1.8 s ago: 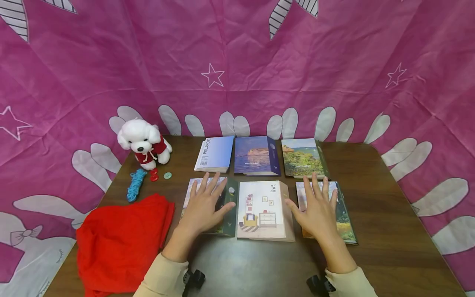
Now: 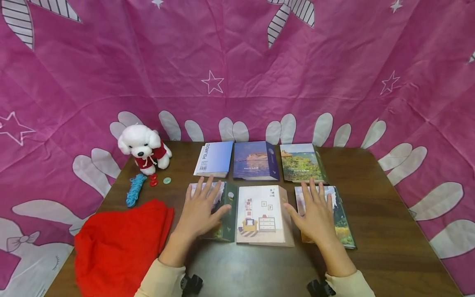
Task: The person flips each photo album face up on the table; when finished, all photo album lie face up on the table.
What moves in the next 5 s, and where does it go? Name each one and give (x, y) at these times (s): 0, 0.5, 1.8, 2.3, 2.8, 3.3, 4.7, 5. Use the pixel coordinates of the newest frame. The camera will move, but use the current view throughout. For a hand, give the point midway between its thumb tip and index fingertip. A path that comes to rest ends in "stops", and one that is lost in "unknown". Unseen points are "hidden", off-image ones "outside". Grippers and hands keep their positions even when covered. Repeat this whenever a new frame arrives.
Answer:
light blue Polaroid photo album: (214, 158) (214, 158) (215, 158) (217, 156) (222, 152) (216, 153) (210, 159) (210, 159)
left hand: (223, 194) (213, 179) (205, 161) (208, 161) (211, 156) (205, 152) (226, 154) (238, 158)
right hand: (292, 193) (290, 181) (228, 165) (225, 162) (224, 157) (217, 166) (260, 150) (273, 155)

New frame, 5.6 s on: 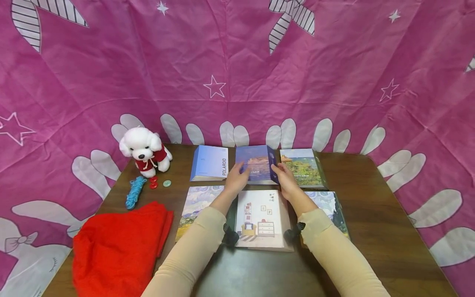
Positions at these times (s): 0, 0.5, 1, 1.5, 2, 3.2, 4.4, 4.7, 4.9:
purple seascape photo album: (257, 164) (262, 161) (270, 156) (255, 156) (256, 163) stops
green hillside photo album: (304, 168) (304, 168) (304, 168) (304, 168) (304, 168) (302, 167) (309, 159) (306, 157) (291, 156)
left hand: (245, 165) (252, 165) (261, 155) (250, 154) (241, 161) (291, 164) (305, 164) (301, 155) (293, 152)
right hand: (273, 163) (275, 163) (278, 153) (264, 166) (270, 168) (319, 163) (321, 153) (313, 150) (302, 155)

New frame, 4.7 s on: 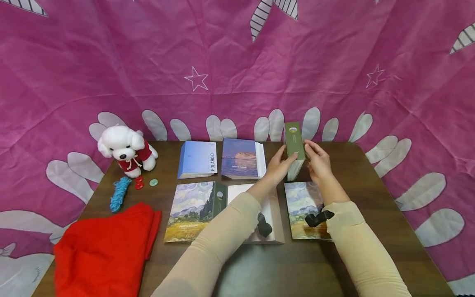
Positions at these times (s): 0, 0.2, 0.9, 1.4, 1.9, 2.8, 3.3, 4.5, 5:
green hillside photo album: (295, 149) (280, 149) (294, 159) (290, 160) stops
wheat field painting photo album: (196, 211) (196, 211) (196, 211) (196, 211) (196, 211) (193, 213) (195, 210) (192, 200) (191, 207)
left hand: (289, 148) (281, 144) (284, 153) (264, 159) (230, 185) (189, 204) (182, 203) (176, 192) (169, 195)
right hand: (302, 142) (291, 146) (304, 153) (294, 157) (258, 179) (211, 202) (212, 202) (207, 198) (212, 200)

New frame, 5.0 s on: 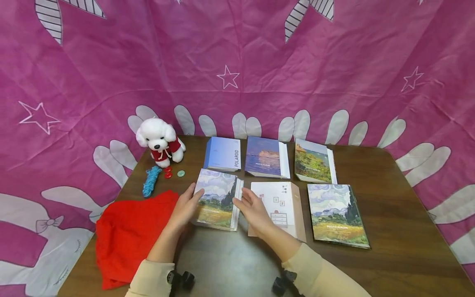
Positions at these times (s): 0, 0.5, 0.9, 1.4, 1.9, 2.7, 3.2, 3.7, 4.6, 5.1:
cream room illustration photo album: (276, 210) (276, 210) (276, 210) (274, 211) (276, 207) (283, 198) (271, 201) (269, 205) stops
left hand: (196, 186) (217, 180) (242, 190) (257, 206) (270, 208) (274, 189) (259, 190) (256, 196) (306, 203) (316, 213)
right hand: (236, 194) (272, 185) (295, 191) (299, 198) (297, 196) (293, 186) (286, 196) (289, 196) (344, 189) (346, 200)

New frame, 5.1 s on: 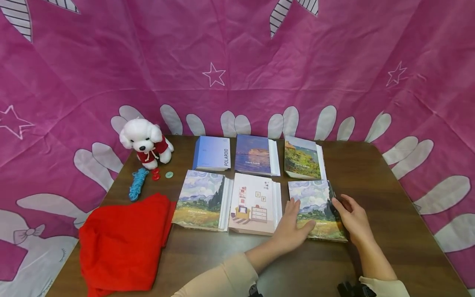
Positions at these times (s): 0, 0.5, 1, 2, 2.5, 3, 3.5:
wheat field painting photo album: (318, 210) (327, 208) (326, 201) (315, 206) stops
left hand: (306, 210) (319, 211) (311, 189) (300, 195) (293, 194) (253, 185) (226, 194)
right hand: (336, 196) (346, 195) (332, 189) (327, 193) (325, 192) (311, 186) (296, 190)

